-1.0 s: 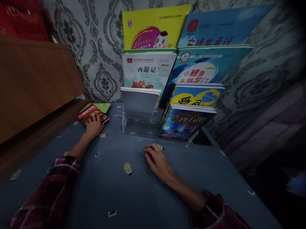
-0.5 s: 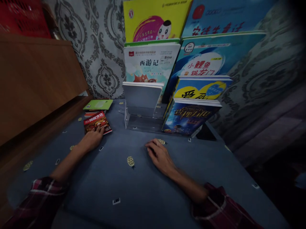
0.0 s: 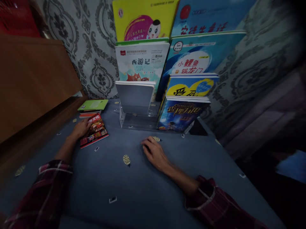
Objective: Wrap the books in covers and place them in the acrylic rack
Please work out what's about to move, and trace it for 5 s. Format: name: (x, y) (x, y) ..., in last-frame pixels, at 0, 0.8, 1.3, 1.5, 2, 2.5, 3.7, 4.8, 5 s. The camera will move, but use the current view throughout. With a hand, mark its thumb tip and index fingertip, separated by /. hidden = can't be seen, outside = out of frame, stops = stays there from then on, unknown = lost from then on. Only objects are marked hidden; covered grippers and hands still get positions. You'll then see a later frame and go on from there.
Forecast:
red book with mask cover: (94, 130) (104, 148) (129, 165) (146, 170) (173, 179) (176, 183) (174, 182) (178, 184) (178, 183)
left hand: (92, 121)/(90, 118) (103, 136)/(102, 131) (129, 148)/(127, 139) (145, 152)/(144, 143) (168, 157)/(168, 149) (158, 153)/(162, 147) (150, 146)/(154, 139) (168, 155)/(172, 150) (179, 159)/(184, 154)
right hand: (144, 146)/(139, 147) (156, 149)/(150, 145) (177, 149)/(170, 143) (181, 145)/(174, 140) (185, 144)/(177, 139) (171, 163)/(162, 157) (152, 167)/(149, 152) (195, 148)/(185, 142) (195, 149)/(185, 142)

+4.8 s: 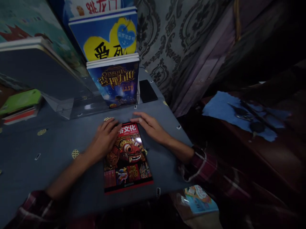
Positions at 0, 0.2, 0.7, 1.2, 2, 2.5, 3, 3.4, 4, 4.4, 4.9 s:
red book with mask cover: (126, 156) (125, 156) (125, 154) (124, 150) (124, 142) (124, 144) (122, 143) (122, 144) (121, 144) (124, 144) (107, 140)
left hand: (117, 133)/(123, 126) (127, 133)/(133, 126) (137, 158)/(142, 143) (141, 181)/(147, 155) (138, 169)/(149, 164) (119, 139)/(127, 134) (109, 128)/(115, 124) (109, 129)/(115, 124) (108, 129)/(115, 124) (130, 150)/(137, 142) (127, 153)/(122, 151)
right hand: (137, 118)/(130, 114) (137, 118)/(130, 114) (135, 121)/(130, 117) (135, 121)/(129, 117) (135, 121)/(128, 119) (132, 130)/(126, 123) (112, 159)/(99, 159) (120, 184)/(104, 191) (137, 170)/(121, 162) (134, 125)/(127, 120) (134, 120)/(128, 119)

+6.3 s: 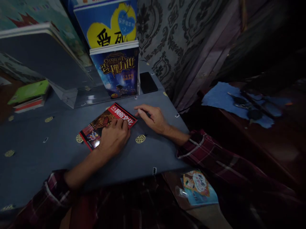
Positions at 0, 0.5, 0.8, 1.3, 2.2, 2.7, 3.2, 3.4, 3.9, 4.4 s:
red book with mask cover: (108, 127) (108, 127) (108, 127) (103, 127) (103, 126) (101, 127) (105, 127) (107, 127) (104, 129) (101, 127)
left hand: (127, 129)/(124, 126) (126, 127)/(124, 127) (128, 130)/(126, 127) (96, 145)/(100, 136) (97, 147)/(109, 141) (99, 148)/(106, 141) (101, 121)/(103, 113) (101, 118)/(102, 111) (97, 111)/(97, 105) (83, 107)/(92, 108)
right hand: (138, 111)/(132, 110) (141, 107)/(134, 107) (135, 118)/(131, 120) (129, 115)/(123, 115) (125, 123)/(116, 122) (111, 163)/(105, 162) (110, 121)/(113, 109) (109, 125)/(114, 109) (111, 153)/(107, 122) (112, 138)/(114, 110)

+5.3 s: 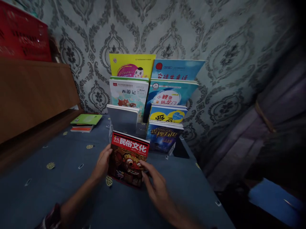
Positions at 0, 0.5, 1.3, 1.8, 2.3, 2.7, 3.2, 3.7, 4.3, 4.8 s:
red book with mask cover: (128, 160) (121, 137) (123, 113) (122, 112) (123, 112) (121, 113) (128, 116) (125, 119) stops
left hand: (114, 149)/(119, 145) (106, 132)/(109, 132) (107, 112)/(110, 112) (106, 112)/(109, 113) (109, 115)/(108, 109) (108, 113)/(107, 110) (112, 115)/(112, 113) (111, 120)/(112, 120) (111, 118)/(114, 115) (112, 116)/(114, 116)
right hand: (143, 173)/(136, 163) (136, 146)/(126, 139) (138, 124)/(133, 116) (136, 125)/(132, 117) (135, 127)/(133, 116) (133, 128)/(132, 117) (135, 126)/(135, 119) (132, 129)/(132, 120) (132, 130)/(132, 121) (132, 127)/(134, 120)

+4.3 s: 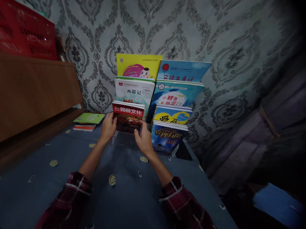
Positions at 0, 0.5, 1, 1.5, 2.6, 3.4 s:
left hand: (116, 117)/(118, 115) (117, 115)/(118, 115) (116, 115)/(118, 116) (116, 115)/(117, 112) (116, 112)/(116, 110) (117, 112)/(117, 108)
right hand: (136, 129)/(137, 120) (137, 127)/(139, 120) (136, 125)/(138, 119) stops

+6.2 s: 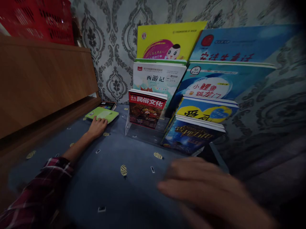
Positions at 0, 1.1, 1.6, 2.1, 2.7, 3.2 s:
thin lime green book: (102, 115) (97, 130) (101, 139) (108, 149) (140, 173) (173, 196)
left hand: (105, 124)/(107, 124) (91, 140)/(102, 134) (91, 138)/(89, 130) (96, 148)/(96, 140) (124, 168)/(126, 159) (147, 180)/(148, 176)
right hand: (167, 222)/(154, 212) (137, 189)/(137, 198) (146, 177)/(142, 181) (166, 172)/(160, 169) (173, 168)/(167, 163) (178, 168)/(172, 165)

